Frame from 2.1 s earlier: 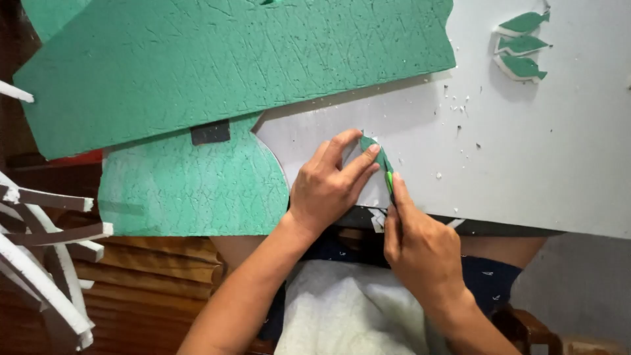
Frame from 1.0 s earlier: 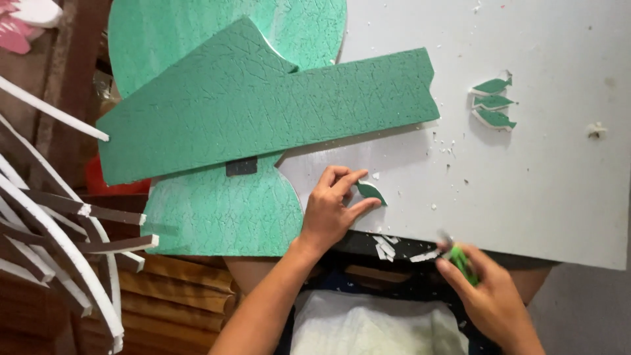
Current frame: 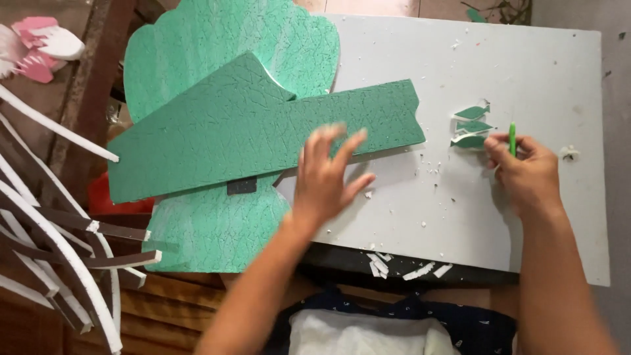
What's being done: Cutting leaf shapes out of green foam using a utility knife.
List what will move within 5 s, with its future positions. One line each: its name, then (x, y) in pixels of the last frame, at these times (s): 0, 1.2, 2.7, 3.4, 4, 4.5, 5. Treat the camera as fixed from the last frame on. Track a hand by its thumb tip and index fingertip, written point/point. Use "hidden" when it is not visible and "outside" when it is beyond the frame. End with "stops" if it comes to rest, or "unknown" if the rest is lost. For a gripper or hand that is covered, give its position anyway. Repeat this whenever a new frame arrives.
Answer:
green utility knife: (513, 143) (479, 195) (439, 192) (446, 197) (449, 195) (452, 199) (451, 200)
large dark green foam sheet: (243, 136) (254, 138) (252, 139) (249, 140) (258, 143) stops
left hand: (372, 176)/(363, 132) (364, 217)/(391, 132) (385, 206)/(399, 134) (399, 192)/(409, 149) (417, 186)/(409, 157) stops
right hand: (488, 140)/(490, 138) (472, 208)/(480, 193) (437, 209)/(441, 181) (445, 215)/(447, 188) (452, 215)/(449, 186) (456, 218)/(447, 190) (455, 220)/(446, 192)

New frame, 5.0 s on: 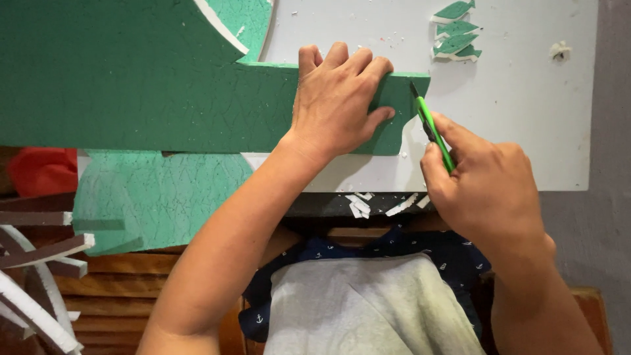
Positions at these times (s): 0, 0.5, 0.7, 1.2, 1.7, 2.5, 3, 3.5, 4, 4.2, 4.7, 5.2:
green utility knife: (431, 126) (427, 126) (428, 125) (426, 133) (424, 138) (421, 148) (416, 147) (421, 165) (489, 136) (574, 143) (498, 93) (411, 109)
large dark green foam sheet: (181, 84) (183, 83) (183, 83) (183, 82) (183, 83) (182, 84) (180, 81) (171, 82) (147, 79) (144, 76) (144, 79) (143, 82)
small pointed green foam piece: hidden hidden hidden hidden hidden hidden (415, 94) (430, 138) (470, 184) (499, 180) (451, 144) (453, 130)
left hand: (391, 112)/(379, 78) (391, 113)/(378, 78) (391, 113)/(378, 78) (390, 113)/(377, 78) (391, 114)/(379, 77) (391, 115)/(379, 77) (391, 114)/(379, 77) (391, 114)/(379, 75) (367, 96)/(365, 53) (362, 84)/(359, 40) (351, 92)/(351, 49) (352, 96)/(353, 52)
right hand: (437, 150)/(425, 116) (435, 149)/(424, 118) (434, 146)/(425, 119) (435, 159)/(427, 127) (432, 164)/(427, 128) (433, 172)/(423, 140) (424, 166)/(415, 139) (430, 187)/(420, 156) (496, 159)/(495, 142) (538, 161)/(546, 151) (461, 121)/(486, 96) (411, 137)/(411, 93)

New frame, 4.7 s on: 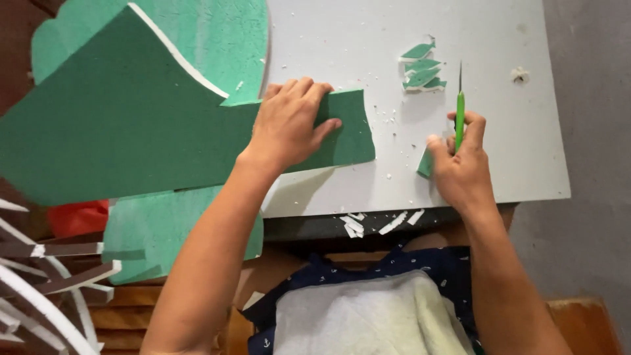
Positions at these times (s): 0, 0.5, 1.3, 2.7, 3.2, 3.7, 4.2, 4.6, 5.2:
green utility knife: (459, 116) (376, 136) (368, 136) (364, 127) (367, 139) (368, 143) (369, 149) (369, 150) (371, 159)
large dark green foam sheet: (163, 130) (162, 132) (166, 133) (172, 136) (177, 137) stops
right hand: (432, 142)/(451, 120) (379, 159)/(376, 123) (374, 161)/(367, 126) (374, 156)/(368, 122) (376, 165)/(372, 132) (380, 166)/(372, 134) (383, 174)/(375, 142) (381, 175)/(375, 142) (383, 186)/(375, 153)

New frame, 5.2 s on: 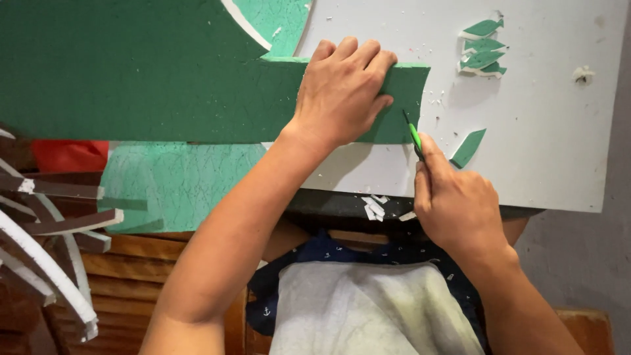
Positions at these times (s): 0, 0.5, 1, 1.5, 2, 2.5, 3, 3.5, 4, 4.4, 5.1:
green utility knife: (416, 141) (412, 137) (413, 148) (407, 149) (408, 168) (467, 157) (435, 114) (401, 96) (401, 95) (399, 98) (394, 97)
large dark green foam sheet: (205, 78) (207, 77) (205, 77) (200, 75) (190, 70) (180, 67) (177, 71) (182, 70) (190, 75) (196, 78) (204, 79)
green foam strip: hidden hidden hidden hidden (412, 104) (440, 102) stops
left hand: (387, 99)/(383, 67) (384, 114)/(381, 65) (384, 114)/(381, 63) (382, 114)/(382, 62) (375, 119)/(384, 58) (364, 103)/(367, 40) (354, 112)/(362, 45) (356, 112)/(362, 48) (363, 110)/(358, 56) (363, 108)/(355, 62) (364, 107)/(355, 63)
right hand: (426, 172)/(421, 135) (420, 165)/(414, 130) (422, 178)/(416, 139) (412, 175)/(409, 141) (410, 195)/(407, 160) (467, 185)/(462, 156) (436, 146)/(435, 100) (406, 127)/(402, 82) (408, 135)/(411, 88) (411, 135)/(408, 93) (407, 129)/(397, 92)

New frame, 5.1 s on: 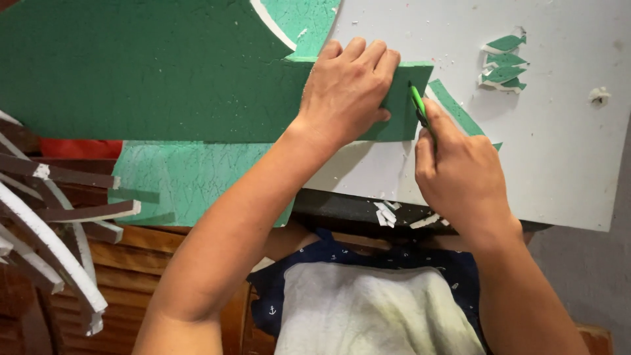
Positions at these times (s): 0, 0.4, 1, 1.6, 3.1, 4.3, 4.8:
green utility knife: (419, 106) (416, 108) (418, 115) (417, 115) (417, 124) (420, 144) (419, 147)
right hand: (431, 138)/(421, 101) (427, 141)/(421, 104) (426, 159)/(427, 111) (432, 154)/(426, 111) (431, 164)/(424, 122) (434, 177)/(420, 138) (431, 177)/(419, 142)

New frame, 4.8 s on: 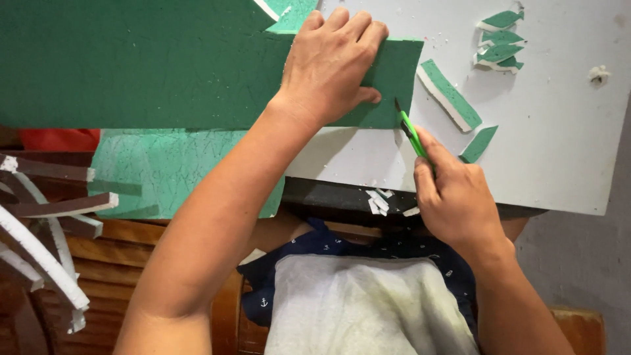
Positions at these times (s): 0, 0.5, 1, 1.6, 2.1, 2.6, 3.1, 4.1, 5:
green utility knife: (411, 132) (410, 136) (404, 132) (397, 144) (395, 155) (426, 188) (542, 153) (609, 168) (424, 130)
large dark green foam sheet: (208, 54) (196, 56) (191, 52) (202, 46) (200, 31) outside outside outside outside
small pointed green foam piece: (478, 144) (478, 144) (478, 144) (478, 144) (478, 144) (478, 144) (478, 144) (586, 152) (392, 138)
green foam strip: (450, 96) (450, 96) (450, 96) (450, 96) (450, 96) (450, 96) (450, 96) (522, 116) (523, 119)
green foam strip: hidden hidden hidden (397, 80) (397, 80) (397, 80) (397, 80) (461, 78) (457, 94)
left hand: (375, 98)/(372, 41) (374, 97)/(371, 43) (372, 94)/(371, 39) (370, 97)/(370, 37) (370, 100)/(367, 37) (369, 64)/(354, 19) (344, 50)/(333, 11) (488, 144)/(510, 83) (390, 144)/(385, 129)
right hand: (424, 164)/(412, 127) (426, 166)/(408, 135) (415, 156)/(403, 125) (407, 174)/(401, 134) (401, 187)/(402, 148) (437, 220)/(427, 192) (504, 167)/(518, 150) (562, 168)/(578, 172) (389, 164)/(403, 142)

